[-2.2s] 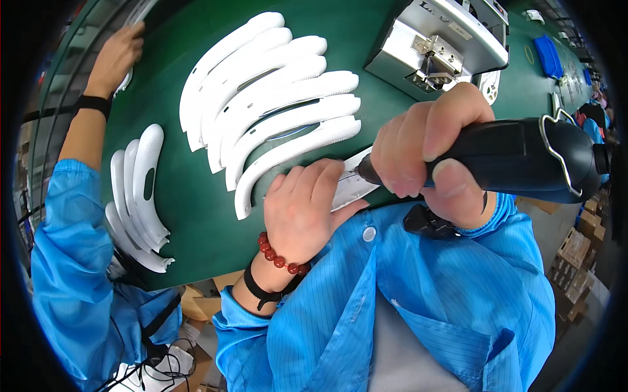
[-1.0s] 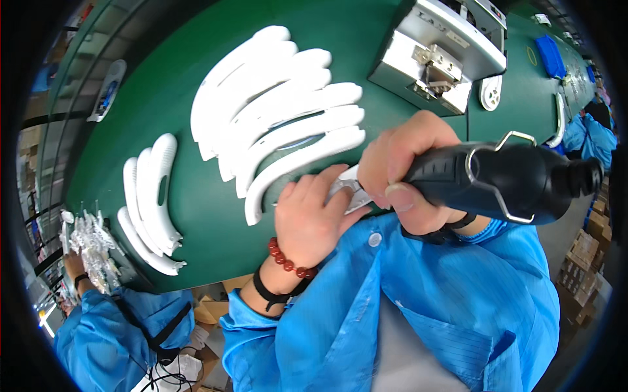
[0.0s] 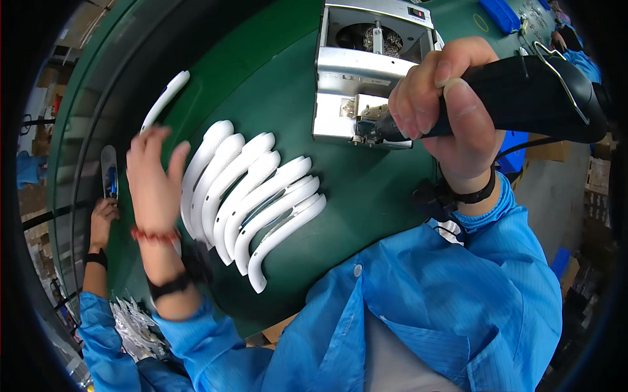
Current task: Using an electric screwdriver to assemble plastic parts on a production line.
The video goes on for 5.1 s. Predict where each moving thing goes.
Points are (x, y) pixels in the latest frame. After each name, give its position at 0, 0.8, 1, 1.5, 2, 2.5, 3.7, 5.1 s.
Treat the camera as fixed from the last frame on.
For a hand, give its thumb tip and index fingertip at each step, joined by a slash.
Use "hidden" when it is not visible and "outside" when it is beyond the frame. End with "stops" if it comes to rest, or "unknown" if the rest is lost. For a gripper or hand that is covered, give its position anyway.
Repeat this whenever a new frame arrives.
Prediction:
black electric screwdriver: (500, 98) (469, 197) (450, 211) (431, 213) (427, 206) (420, 207) (445, 120) (469, 239)
curved white plastic shell: (282, 232) (327, 246) (328, 245) (330, 246) (331, 245) (332, 245) (331, 239) (332, 239)
left hand: (180, 154)/(165, 138) (342, 269)/(318, 260) (345, 264)/(320, 256) (344, 264)/(320, 258) (344, 265)/(321, 258) (345, 262)/(322, 258) (344, 258)/(321, 249) (342, 259)/(318, 247)
right hand: (451, 89)/(437, 80) (403, 208)/(402, 187) (372, 239)/(373, 213) (351, 242)/(358, 212) (350, 236)/(355, 205) (324, 243)/(334, 215) (404, 124)/(393, 111) (429, 283)/(425, 243)

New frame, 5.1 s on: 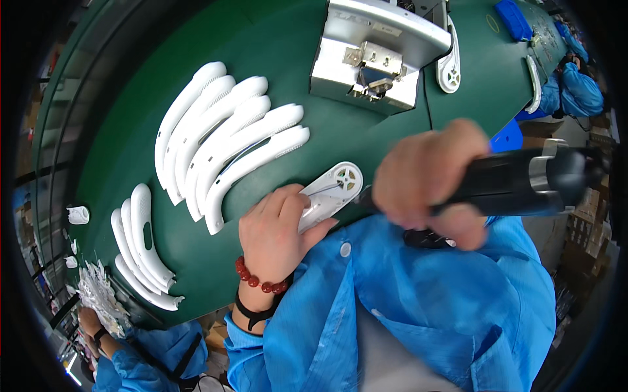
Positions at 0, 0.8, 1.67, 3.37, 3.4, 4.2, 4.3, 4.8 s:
black electric screwdriver: (496, 183) (498, 56) (431, 198) (514, 61) (515, 62) (505, 77) (498, 114) (461, 211)
curved white plastic shell: (317, 201) (315, 202) (307, 209) (175, 13) (175, 13) (175, 13) (175, 13) hidden
white shell with blue battery: hidden hidden (85, 131) (126, 69) (128, 67) (305, 234) (324, 237) (314, 232)
left hand: (326, 224)/(301, 207) (328, 223)/(300, 200) (326, 229)/(308, 217) (120, 80)/(123, 63) (121, 79)/(126, 59) (272, 233)/(282, 193) (313, 229)/(322, 196) (336, 236)/(306, 203)
right hand: (447, 236)/(443, 186) (466, 35)/(452, 27) (335, 234)/(341, 187) (458, 49)/(451, 29) (451, 47)/(450, 26) (483, 62)/(458, 44) (497, 96)/(463, 74) (389, 235)/(389, 187)

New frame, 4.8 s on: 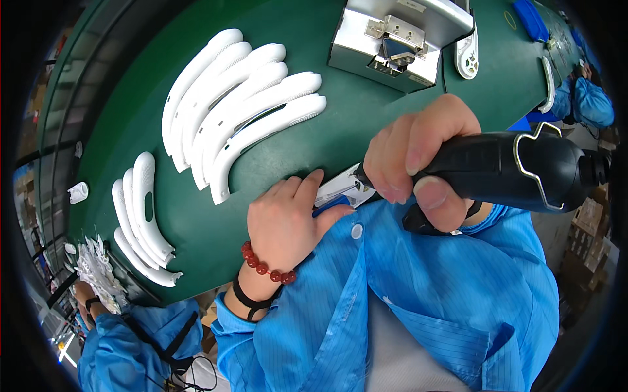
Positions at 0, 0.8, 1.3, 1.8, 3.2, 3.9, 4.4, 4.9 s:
black electric screwdriver: (491, 171) (460, 207) (532, 44) (514, 26) (477, 135) (497, 140) (496, 148) (486, 155)
white shell with blue battery: (329, 198) (327, 193) (336, 165) (332, 167) (323, 176) (340, 161) (343, 160) (345, 168)
left hand: (347, 211)/(317, 175) (343, 207)/(315, 184) (340, 184)/(316, 156) (346, 205)/(318, 162) (338, 208)/(324, 154) (346, 188)/(344, 175) (350, 187)/(349, 171) (351, 197)/(346, 145)
right hand: (417, 192)/(416, 145) (360, 220)/(372, 194) (510, 21)/(489, 4) (486, 9)/outside (415, 164)/(410, 133) (514, 181)/(485, 126) (483, 188)/(461, 133) (433, 186)/(426, 142)

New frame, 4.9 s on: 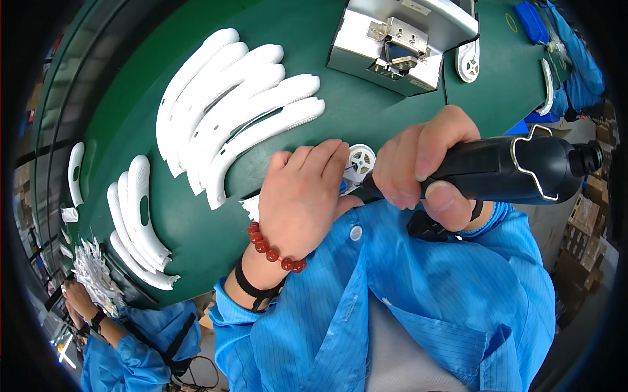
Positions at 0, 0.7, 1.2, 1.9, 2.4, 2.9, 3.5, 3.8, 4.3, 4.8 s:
black electric screwdriver: (491, 171) (517, 210) (548, 65) (516, 88) (473, 155) (461, 206) (455, 213) (459, 193) (568, 138) (559, 68)
white shell with blue battery: (345, 178) (338, 174) (320, 189) (327, 179) (323, 180) (323, 179) (322, 177) (318, 188) (180, 5) outside
curved white shell with wire: (75, 173) (75, 173) (75, 173) (75, 173) (75, 173) (75, 173) (75, 173) (75, 173) (75, 173) outside
left hand: (350, 201)/(345, 150) (346, 193)/(342, 146) (334, 213)/(310, 162) (341, 205)/(315, 150) (335, 204)/(309, 147) (336, 199)/(308, 136) (335, 195)/(310, 139) (334, 206)/(317, 154) (189, 18)/(169, 12) (104, 70)/(103, 43)
right hand: (436, 202)/(430, 155) (443, 253)/(451, 210) (510, 36)/(497, 16) (497, 77)/(472, 56) (400, 186)/(402, 126) (382, 239)/(388, 184) (353, 228)/(364, 190) (347, 220)/(347, 191) (578, 144)/(554, 101) (498, 29)/(495, 19)

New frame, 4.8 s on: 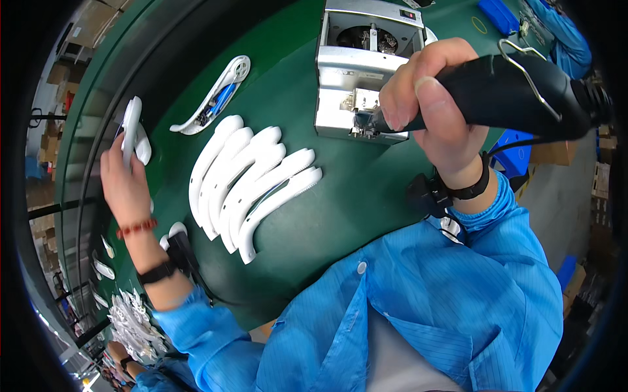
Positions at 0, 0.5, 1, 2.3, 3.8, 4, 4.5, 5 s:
black electric screwdriver: (491, 93) (460, 80) (470, 87) (414, 191) (415, 174) (433, 219) (500, 99) (492, 96)
curved white shell with wire: (129, 132) (314, 232) (331, 239) (332, 241) (333, 242) (334, 241) (324, 244) (324, 244)
curved white plastic shell: hidden (137, 147) (137, 147) (137, 147) (137, 147) (137, 147) (137, 147) (244, 11)
left hand: (130, 159)/(123, 136) (313, 264)/(319, 244) (340, 261)/(328, 250) (350, 251)/(326, 224) (348, 251)/(326, 227) (348, 250)/(327, 226) (249, 164)/(246, 117) (257, 26)/(276, 14)
right hand: (421, 88)/(419, 76) (409, 74)/(395, 60) (431, 75)/(414, 56) (351, 220)/(356, 193) (349, 216)/(353, 192) (350, 247)/(353, 219) (526, 89)/(494, 81) (521, 117)/(493, 86)

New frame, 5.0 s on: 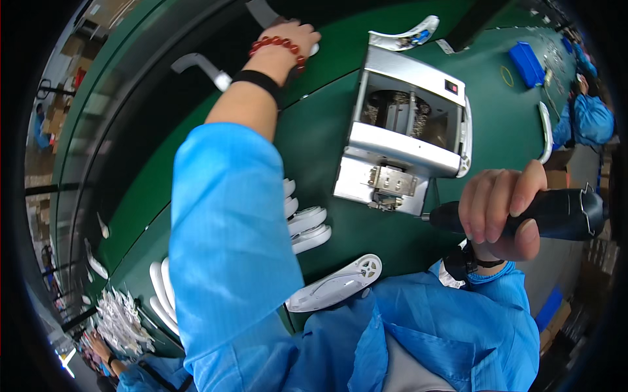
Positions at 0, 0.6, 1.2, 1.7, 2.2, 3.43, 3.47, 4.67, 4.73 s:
black electric screwdriver: (520, 214) (522, 233) (518, 264) (314, 248) (291, 237) (481, 302) (476, 300) (521, 223) (542, 231)
bunch of curved white shells: (302, 223) (302, 223) (302, 223) (251, 242) (239, 224) (487, 283) (481, 281) hidden hidden
curved white plastic shell: (285, 27) (221, 58) (207, 83) (193, 226) (198, 264) hidden hidden hidden hidden
curved white plastic shell: (204, 67) (204, 67) (203, 90) (192, 226) (203, 253) hidden hidden hidden hidden
left hand: (294, 44)/(315, 34) (216, 74)/(239, 51) (198, 103)/(191, 82) (216, 194)/(203, 164) (224, 233)/(205, 185) (481, 289)/(489, 247) (474, 286)/(479, 247) (271, 300)/(272, 268) (279, 287)/(282, 264)
right hand: (535, 244)/(523, 201) (512, 261)/(507, 222) (502, 281)/(499, 247) (281, 259)/(280, 242) (255, 232)/(256, 223) (483, 299)/(478, 294) (478, 296)/(472, 292) (535, 219)/(531, 219) (560, 229)/(556, 228)

